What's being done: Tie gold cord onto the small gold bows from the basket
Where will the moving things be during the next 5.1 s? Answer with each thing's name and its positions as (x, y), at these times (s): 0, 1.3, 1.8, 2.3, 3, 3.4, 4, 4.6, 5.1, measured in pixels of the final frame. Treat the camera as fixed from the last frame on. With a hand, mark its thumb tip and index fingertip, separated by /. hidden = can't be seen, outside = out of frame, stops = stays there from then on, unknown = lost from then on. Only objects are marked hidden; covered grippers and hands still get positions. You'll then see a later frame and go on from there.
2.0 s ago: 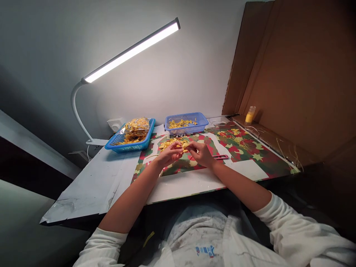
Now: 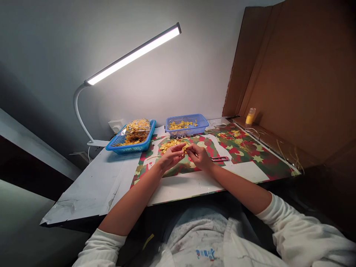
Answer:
small gold bow: (185, 149) (186, 154) (185, 154) (188, 157) (188, 156) (188, 156) (190, 153) (195, 159) (192, 155)
thin gold cord: hidden (190, 154) (188, 154) (203, 143) (193, 139) (191, 138) (192, 136) (201, 140) (199, 139)
left hand: (184, 153)/(184, 144) (188, 158)/(189, 152) (188, 160)/(189, 155) (189, 162)/(190, 154) (190, 159)/(191, 152) (191, 160)/(191, 152) (192, 157)/(193, 150) (194, 163)/(198, 156) (191, 158)/(193, 153)
right hand: (186, 151)/(187, 154) (190, 149)/(187, 150) (184, 152)/(185, 153) (216, 123)/(218, 127) (192, 116)/(195, 118) (187, 114)/(191, 117) (189, 123)/(189, 119) (200, 122)/(202, 125) (198, 120)/(200, 124)

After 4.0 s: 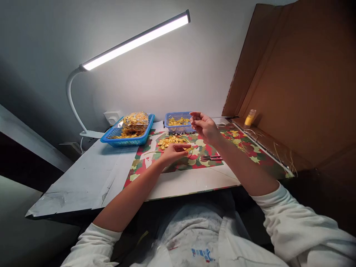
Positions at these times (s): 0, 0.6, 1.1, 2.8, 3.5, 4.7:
small gold bow: (189, 151) (194, 157) (191, 152) (186, 154) (182, 156) (182, 156)
thin gold cord: (192, 133) (201, 137) (199, 136) (244, 81) (184, 136) (185, 133)
left hand: (191, 154)/(192, 147) (193, 160)/(196, 154) (190, 155)/(192, 150) (186, 157)/(188, 152) (174, 142)/(175, 139) (173, 128)/(173, 126)
right hand: (191, 120)/(190, 115) (202, 119)/(203, 122) (201, 117)/(201, 122) outside/(287, 14) (194, 132)/(196, 136) (195, 136)/(196, 139)

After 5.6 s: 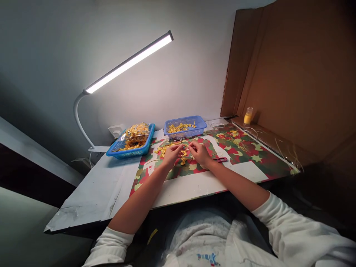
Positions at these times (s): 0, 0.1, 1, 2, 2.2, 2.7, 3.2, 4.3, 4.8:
small gold bow: (183, 161) (183, 161) (183, 161) (183, 161) (184, 159) (184, 153) (186, 150) stops
left hand: (186, 144)/(185, 147) (184, 144)/(183, 147) (185, 146)/(185, 146) (184, 153)/(182, 153) (185, 161)/(180, 162) (184, 152)/(182, 154) (189, 152)/(184, 149) (189, 150)/(185, 154) (189, 150)/(184, 154)
right hand: (188, 147)/(189, 150) (189, 146)/(190, 150) (186, 148)/(187, 150) (188, 144)/(188, 146) (195, 136)/(195, 138) (190, 143)/(195, 149) (188, 145)/(190, 152) (191, 149)/(195, 154) (190, 149)/(194, 155)

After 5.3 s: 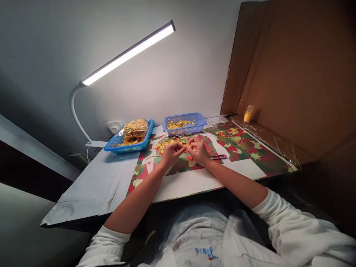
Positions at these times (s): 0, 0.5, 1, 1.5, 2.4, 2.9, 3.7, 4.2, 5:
left hand: (188, 147)/(184, 152) (188, 149)/(184, 152) (184, 145)/(183, 147) (182, 145)/(183, 147) (185, 145)/(182, 147) (182, 147)/(183, 148) (181, 152)/(180, 154) (182, 148)/(181, 148) (184, 148)/(183, 151)
right hand: (187, 147)/(193, 153) (187, 147)/(191, 153) (186, 144)/(188, 151) (187, 146)/(187, 149) (188, 145)/(188, 146) (188, 145)/(189, 149) (187, 149)/(187, 152) (185, 154)/(184, 147) (185, 148)/(187, 152)

